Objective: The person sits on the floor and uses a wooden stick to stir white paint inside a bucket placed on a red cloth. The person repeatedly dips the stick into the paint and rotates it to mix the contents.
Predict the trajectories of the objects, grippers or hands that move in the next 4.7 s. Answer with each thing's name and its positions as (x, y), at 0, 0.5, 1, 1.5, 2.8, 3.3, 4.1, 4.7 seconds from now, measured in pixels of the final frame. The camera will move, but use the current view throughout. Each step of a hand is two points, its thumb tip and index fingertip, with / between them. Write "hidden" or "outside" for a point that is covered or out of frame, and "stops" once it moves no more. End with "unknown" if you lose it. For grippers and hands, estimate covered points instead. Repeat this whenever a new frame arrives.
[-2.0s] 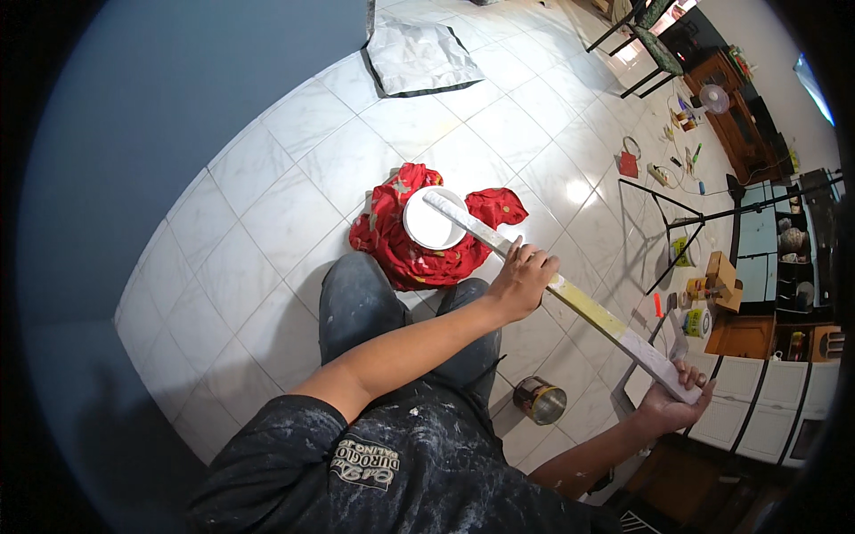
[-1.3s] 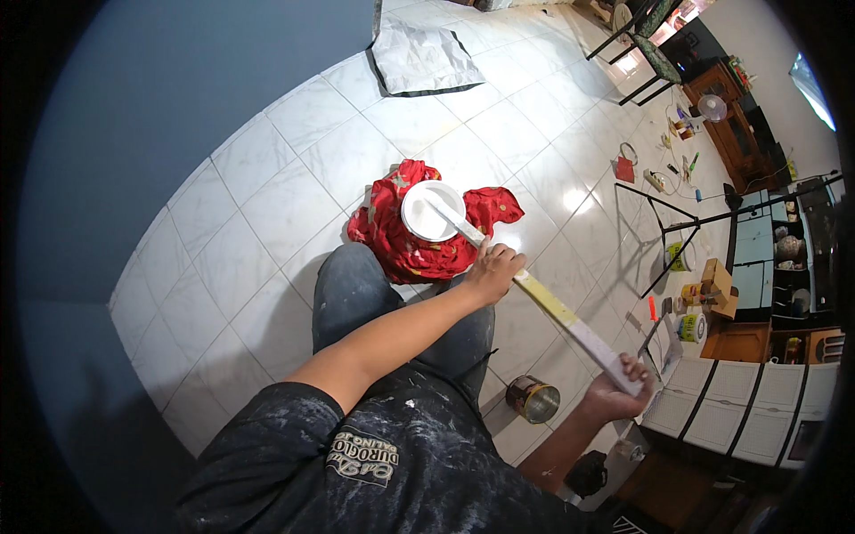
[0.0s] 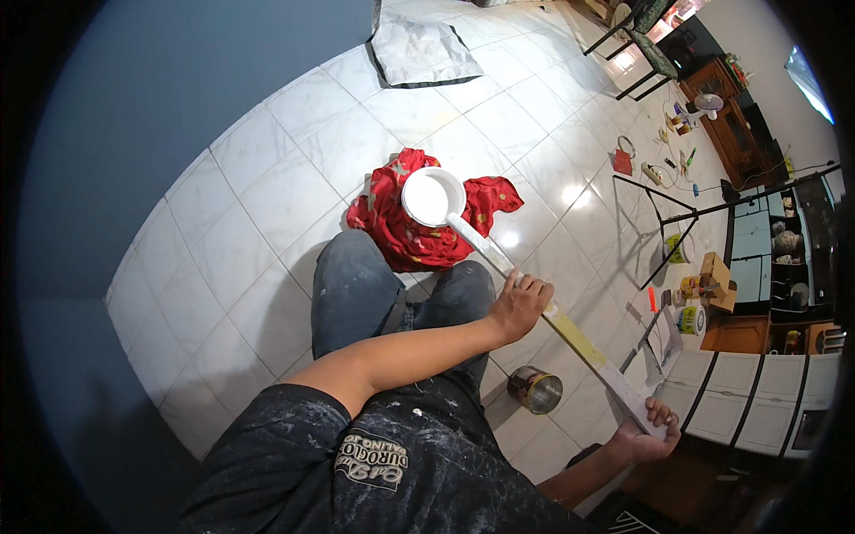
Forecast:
long paint-stained wooden stick: (554, 318) (553, 308) (505, 297) (534, 317) (524, 304) (506, 315) (542, 322) (554, 326)
left hand: (539, 303)/(546, 290) (541, 297)/(548, 284) (498, 290)/(505, 280) (528, 311)/(530, 301) (515, 299)/(522, 290) (497, 308)/(505, 301) (531, 317)/(538, 306) (548, 325)/(547, 311)
right hand: (674, 421)/(667, 423) (683, 416)/(673, 419) (604, 400)/(584, 389) (647, 425)/(626, 414) (607, 407)/(598, 414) (581, 410)/(572, 418) (653, 418)/(639, 437) (677, 425)/(665, 449)

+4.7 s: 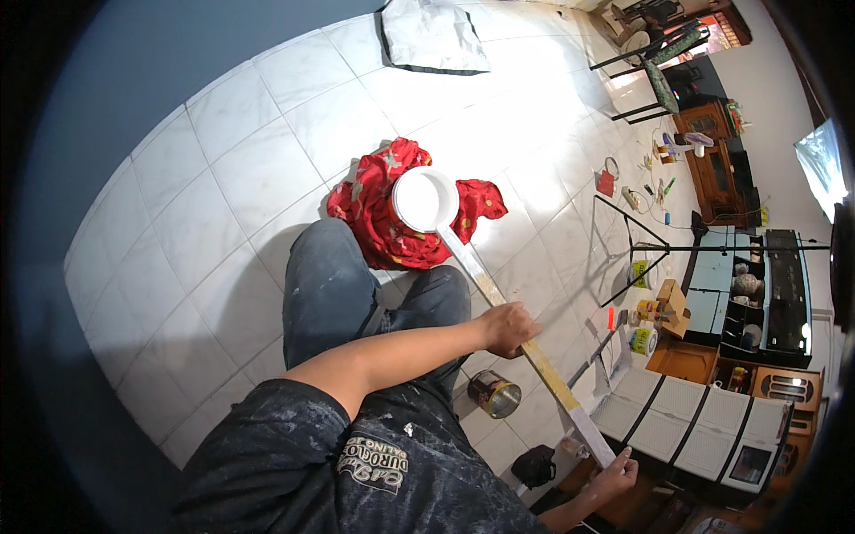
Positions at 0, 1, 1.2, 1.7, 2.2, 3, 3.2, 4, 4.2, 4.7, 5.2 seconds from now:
long paint-stained wooden stick: (530, 348) (473, 337) (496, 346) (516, 366) (548, 342) (477, 206) (474, 189) (548, 270) (543, 257) (495, 256) (545, 251)
left hand: (525, 347)/(527, 334) (465, 331)/(468, 322) (488, 346)/(487, 335) (505, 367)/(505, 357) (541, 347)/(533, 334) (485, 206)/(469, 209) (487, 191)/(469, 194) (538, 264)/(532, 262) (540, 252)/(531, 250) (481, 250)/(482, 247) (549, 247)/(536, 244)
right hand: (631, 449)/(618, 468) (512, 428)/(510, 430) (543, 442)/(542, 443) (582, 463)/(583, 468) (653, 476)/(650, 463) (598, 207)/(597, 225) (588, 195)/(590, 215) (705, 341)/(686, 354) (702, 327)/(679, 339) (634, 315)/(609, 317) (707, 353)/(682, 349)

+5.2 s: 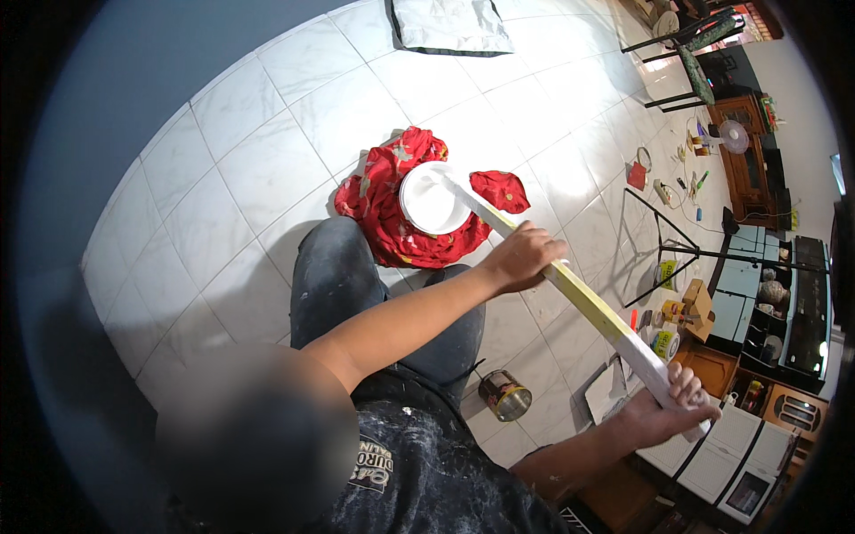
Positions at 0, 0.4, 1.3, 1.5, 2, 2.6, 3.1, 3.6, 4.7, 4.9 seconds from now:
long paint-stained wooden stick: (558, 274) (500, 259) (512, 257) (503, 263) (541, 282) (499, 248) (539, 289) (525, 260) (541, 269) (504, 255)
left hand: (566, 264)/(551, 259) (498, 252)/(491, 246) (520, 250)/(505, 244) (498, 252)/(492, 247) (537, 268)/(534, 260) (498, 239)/(488, 233) (530, 273)/(528, 275) (532, 254)/(517, 248) (550, 265)/(533, 259) (514, 254)/(498, 248)
right hand: (716, 413)/(692, 404) (649, 345)/(621, 335) (657, 363)/(628, 347) (648, 349)/(617, 341) (687, 409)/(665, 395) (636, 339)/(607, 332) (692, 397)/(663, 393) (663, 360)/(638, 366) (700, 406)/(675, 389) (618, 352)/(602, 337)

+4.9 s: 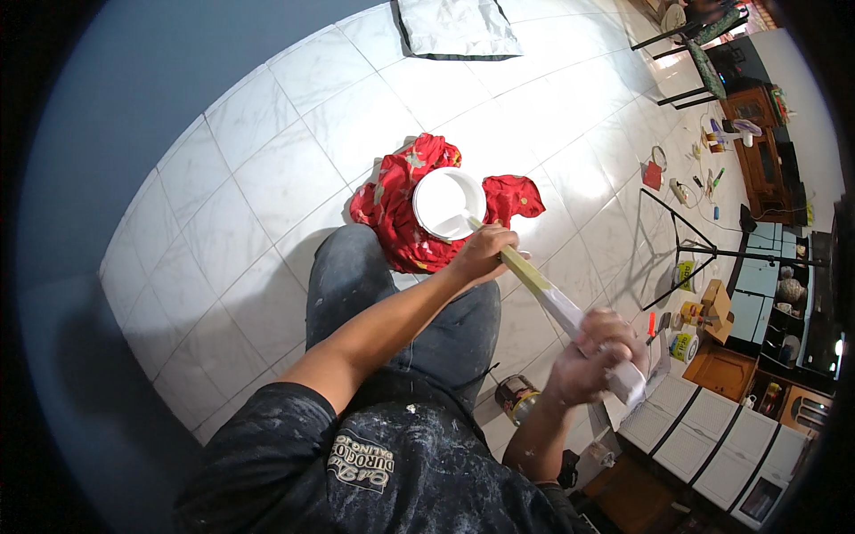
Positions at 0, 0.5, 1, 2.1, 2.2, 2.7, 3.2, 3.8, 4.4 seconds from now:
long paint-stained wooden stick: (513, 259) (543, 283) (526, 256) (530, 262) (509, 261) (522, 277) (551, 269) (510, 272) (555, 274)
left hand: (526, 257)/(510, 252) (537, 275)/(538, 270) (538, 250)/(522, 247) (542, 257)/(527, 252) (519, 255)/(507, 251) (512, 267)/(516, 263) (556, 259)/(547, 253) (499, 265)/(503, 260) (552, 263)/(551, 260)
right hand: (624, 357)/(609, 341) (701, 396)/(672, 397) (641, 369)/(627, 346) (656, 371)/(638, 347) (618, 348)/(601, 334) (668, 379)/(645, 372) (692, 430)/(675, 386) (660, 380)/(634, 349) (703, 439)/(687, 394)

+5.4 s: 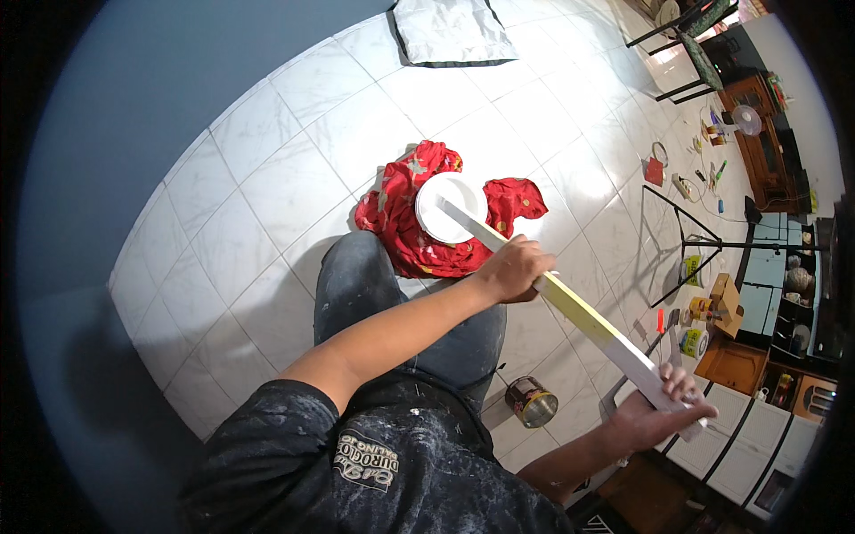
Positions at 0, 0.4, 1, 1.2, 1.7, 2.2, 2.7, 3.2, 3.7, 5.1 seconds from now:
long paint-stained wooden stick: (550, 287) (545, 264) (508, 257) (525, 268) (555, 264) (501, 259) (557, 284) (537, 255) (504, 258) (541, 257)
left hand: (548, 274)/(542, 273) (554, 254)/(539, 254) (504, 250)/(499, 248) (515, 258)/(514, 257) (562, 253)/(547, 253) (505, 256)/(494, 257) (555, 272)/(541, 274) (550, 256)/(531, 249) (501, 257)/(495, 255) (543, 256)/(529, 253)
right hand: (713, 413)/(686, 396) (707, 407)/(677, 385) (650, 295)/(638, 308) (666, 333)/(658, 338) (716, 377)/(690, 387) (620, 299)/(609, 317) (725, 385)/(705, 399) (672, 346)/(650, 357) (654, 310)/(639, 325) (711, 313)/(696, 329)

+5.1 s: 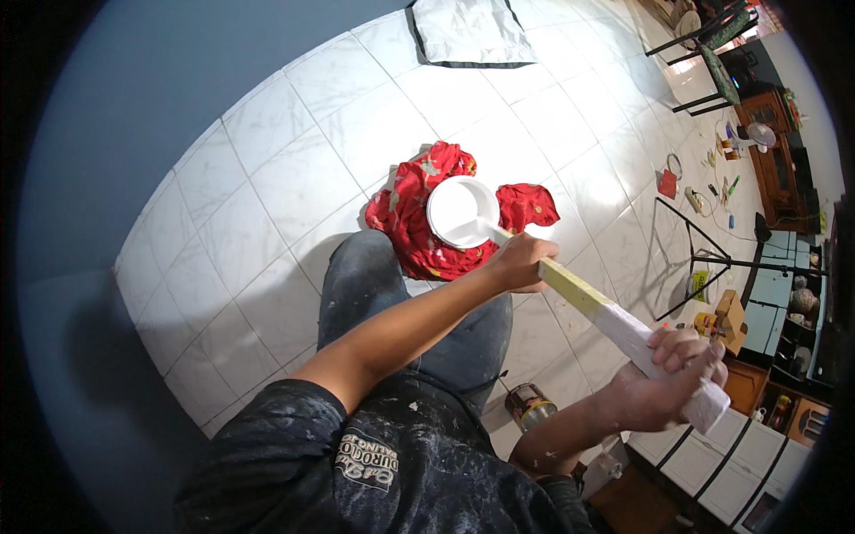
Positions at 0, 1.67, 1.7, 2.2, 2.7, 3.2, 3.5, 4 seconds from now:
long paint-stained wooden stick: (552, 272) (487, 227) (487, 219) (487, 225) (490, 222) (500, 213) (480, 221) (482, 224)
left hand: (554, 268)/(539, 264) (501, 230)/(488, 234) (499, 223)/(486, 228) (505, 232)/(496, 233) (508, 228)/(502, 231) (515, 214)/(508, 217) (490, 223)/(481, 225) (496, 227)/(486, 229)
right hand: (716, 346)/(699, 360) (624, 169)/(608, 198) (635, 169)/(616, 196) (573, 150)/(576, 181) (529, 150)/(532, 179) (565, 175)/(561, 203) (602, 172)/(597, 198) (570, 171)/(564, 201)

